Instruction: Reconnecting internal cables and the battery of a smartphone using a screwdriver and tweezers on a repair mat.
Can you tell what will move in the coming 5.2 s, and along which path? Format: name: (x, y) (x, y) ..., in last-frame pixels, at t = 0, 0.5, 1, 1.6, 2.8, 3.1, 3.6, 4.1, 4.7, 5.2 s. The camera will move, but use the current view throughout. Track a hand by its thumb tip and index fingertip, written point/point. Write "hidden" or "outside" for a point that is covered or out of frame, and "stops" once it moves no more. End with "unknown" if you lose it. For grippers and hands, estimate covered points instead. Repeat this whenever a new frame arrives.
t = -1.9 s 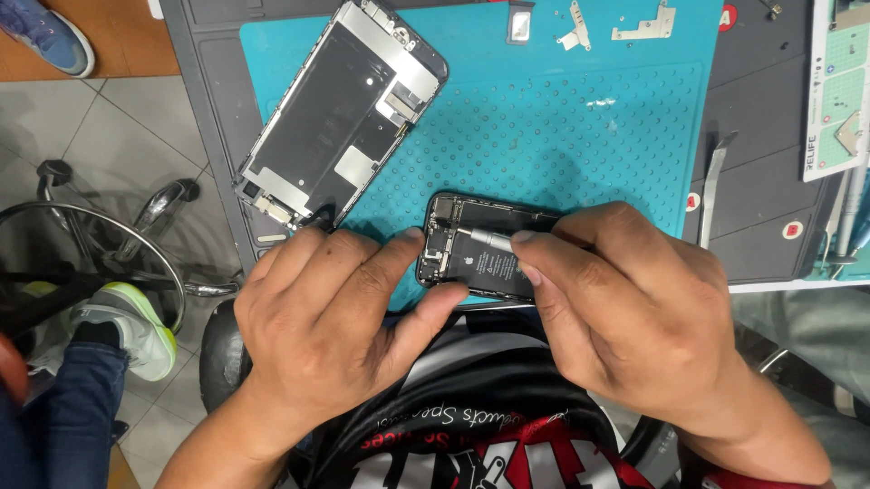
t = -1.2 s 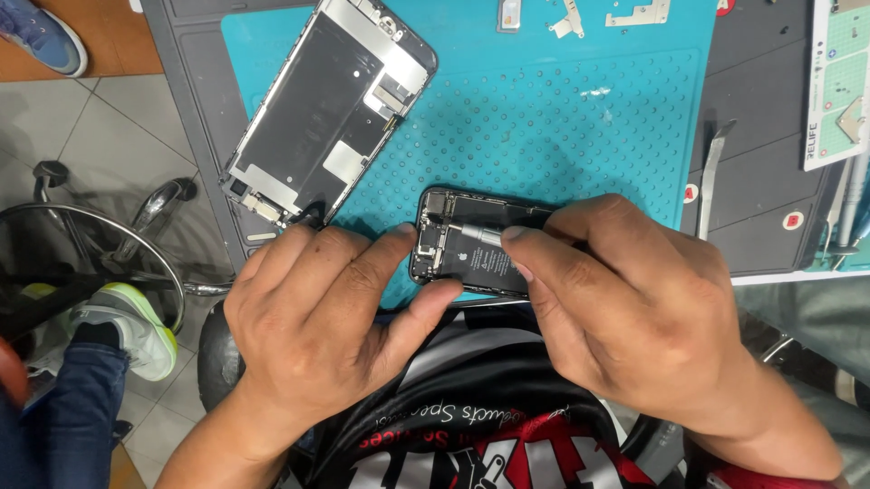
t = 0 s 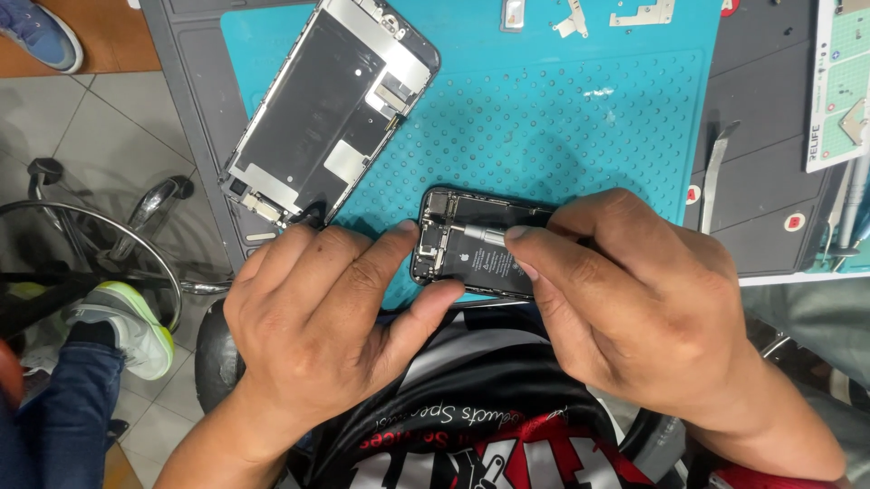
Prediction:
silver precision screwdriver: (495, 238) (502, 241) (509, 244) (492, 239) (498, 244) (491, 239) (500, 242) (504, 246) (585, 137) (606, 181)
right hand: (537, 254)/(523, 234) (509, 263)/(518, 228) (503, 264)/(523, 223) (516, 252)/(516, 237) (504, 260)/(506, 242) (500, 259)/(515, 229) (493, 264)/(516, 230) (512, 264)/(526, 253) (598, 152)/(590, 123) (611, 196)/(605, 153)

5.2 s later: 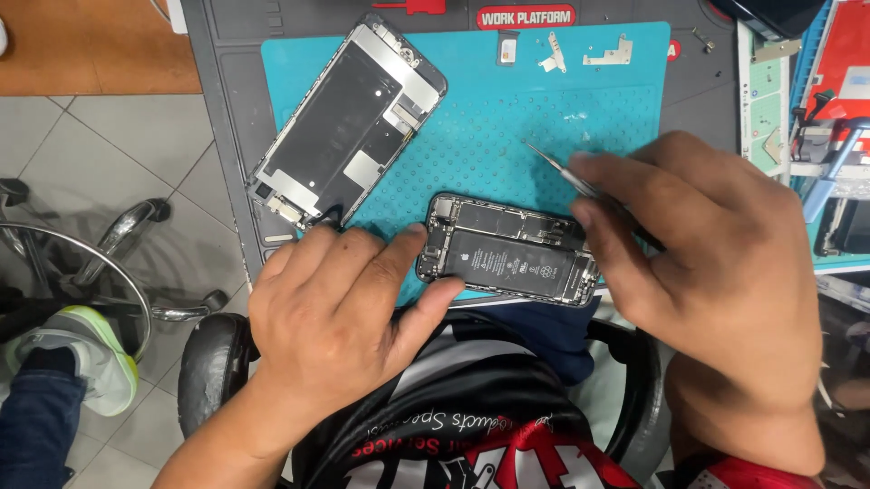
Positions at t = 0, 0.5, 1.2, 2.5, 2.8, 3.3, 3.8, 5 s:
silver precision screwdriver: (585, 187) (623, 199) stops
curved metal tweezers: (664, 195) (664, 195) (664, 195) (628, 324) (522, 324) (458, 293) (466, 300) (459, 303)
left hand: (465, 276)/(416, 237) (462, 277)/(411, 246) (460, 278)/(418, 242) (426, 307)/(395, 283) (442, 297)/(401, 280) (446, 295)/(407, 270) stops
right hand: (589, 198)/(583, 164) (681, 197)/(676, 187) (761, 260)/(772, 249) (610, 323)/(583, 292) (494, 312)/(484, 291) (468, 291)/(453, 270) (470, 295)/(452, 270) (458, 286)/(455, 273)

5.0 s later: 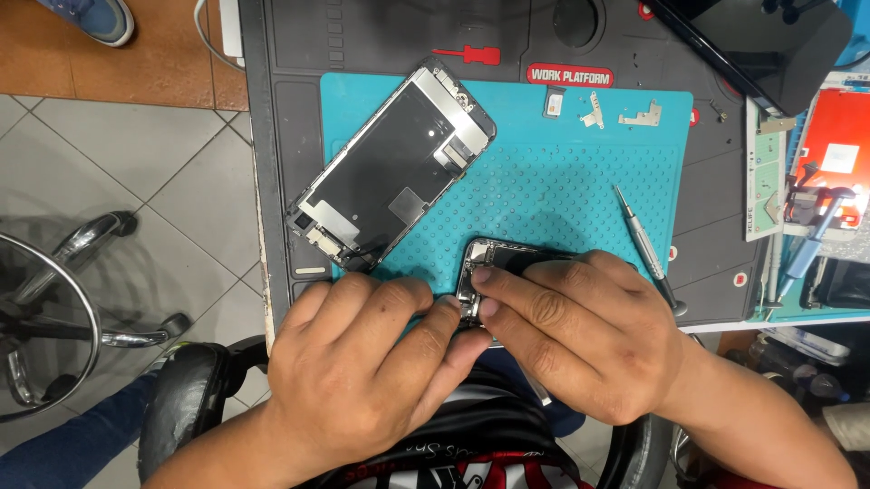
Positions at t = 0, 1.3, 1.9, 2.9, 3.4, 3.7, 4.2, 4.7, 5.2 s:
curved metal tweezers: (511, 345) (609, 280) (732, 220) (706, 229) stops
blue screwdriver: (814, 238) (814, 238) (814, 238) (814, 238) (737, 271) (662, 304) (596, 275) (594, 274) (604, 286)
left hand: (487, 336)/(447, 311) (499, 334)/(453, 314) (500, 335)/(452, 315) (498, 340)/(455, 319) (498, 340)/(454, 321) (471, 331)/(446, 317) (470, 320)/(444, 304) (470, 321)/(445, 303) (475, 326)/(443, 304)
right hand: (506, 327)/(500, 313) (587, 266)/(583, 247) (737, 250)/(742, 222) (809, 264)/(813, 269) outside/(844, 282) (632, 318)/(800, 267) (573, 288)/(701, 247) (575, 291)/(699, 246) (583, 305)/(713, 262)

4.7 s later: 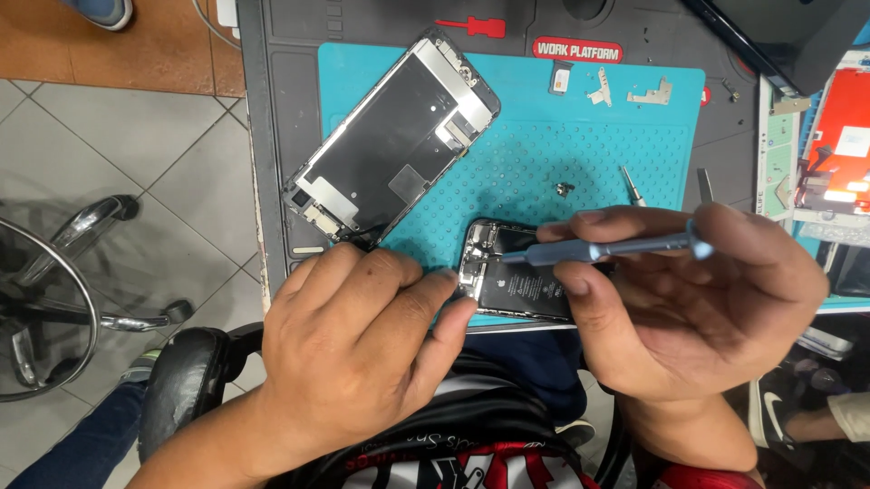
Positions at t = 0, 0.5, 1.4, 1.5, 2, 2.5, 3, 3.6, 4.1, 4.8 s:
blue screwdriver: (601, 250) (611, 261) (83, 34) (93, 25) (100, 24) (100, 33) (104, 34) (130, 35) outside (677, 271)
left hand: (471, 300)/(446, 283) (476, 306)/(443, 283) outside outside (100, 5)/outside (88, 8)/outside (105, 15)/outside (114, 25)/(146, 13) outside/(436, 461) (494, 336)/(433, 301)
right hand: (580, 270)/(710, 221) (587, 285)/(726, 236) (671, 375)/(697, 347) (675, 372)/(702, 346) (675, 363)/(701, 338) (686, 359)/(713, 334) (693, 361)/(718, 336) (694, 360)/(719, 334) outside/(551, 449) (678, 291)/(820, 302)

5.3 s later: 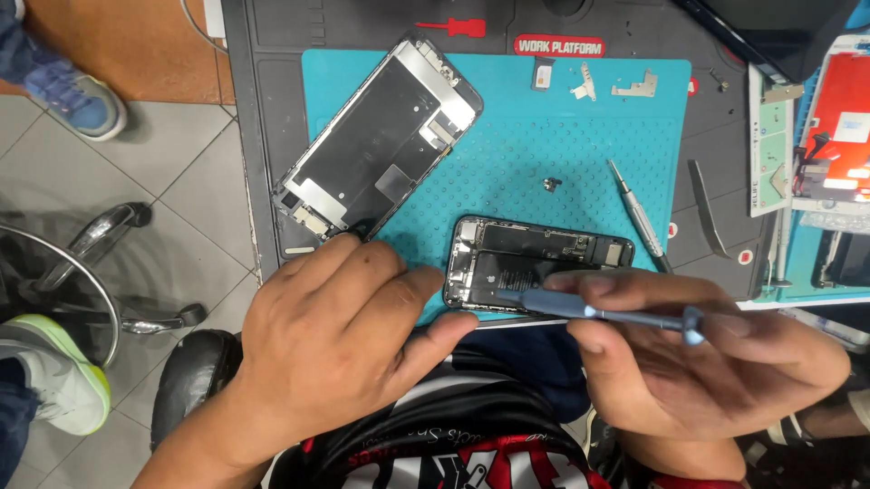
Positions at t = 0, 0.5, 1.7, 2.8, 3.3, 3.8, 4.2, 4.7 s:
blue screwdriver: (598, 311) (590, 299) (597, 298) (460, 364) (428, 334) (337, 336) (378, 407) (500, 432)
left hand: (479, 317)/(424, 282) (472, 313)/(429, 278) (471, 310)/(429, 278) (424, 345)/(430, 307) (402, 339)/(410, 301) (405, 338)/(380, 316) (446, 386)/(433, 367) (459, 428)/(461, 387)

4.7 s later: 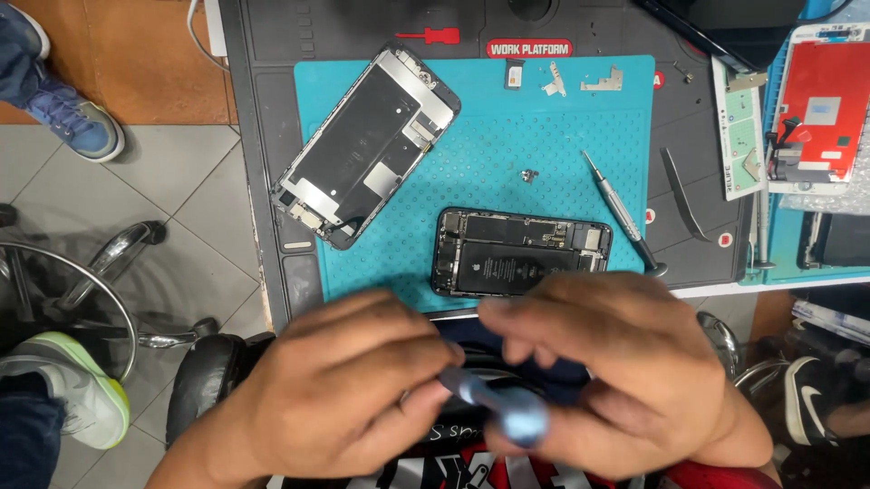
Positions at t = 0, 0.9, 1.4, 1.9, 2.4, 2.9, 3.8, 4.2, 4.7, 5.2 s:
blue screwdriver: (484, 395) (549, 268) (576, 292) (576, 294) (564, 286) (563, 281) (560, 307) (544, 349) (589, 334) (578, 333)
left hand: (447, 392)/(450, 358) (455, 296)/(416, 266) (434, 289)/(425, 264) (424, 288)/(423, 286) (423, 295)/(421, 288) (421, 300)/(421, 291) (416, 309)/(418, 308) (401, 314)/(403, 329) (411, 294)/(391, 321) (408, 285)/(387, 319)
right hand: (492, 437)/(494, 306) (548, 287)/(650, 275) (587, 302)/(699, 288) (587, 297)/(688, 282) (577, 287)/(674, 274) (578, 282)/(670, 255) (580, 317)/(678, 304) (676, 384)/(652, 400) (714, 342)/(603, 332) (659, 386)/(706, 361)

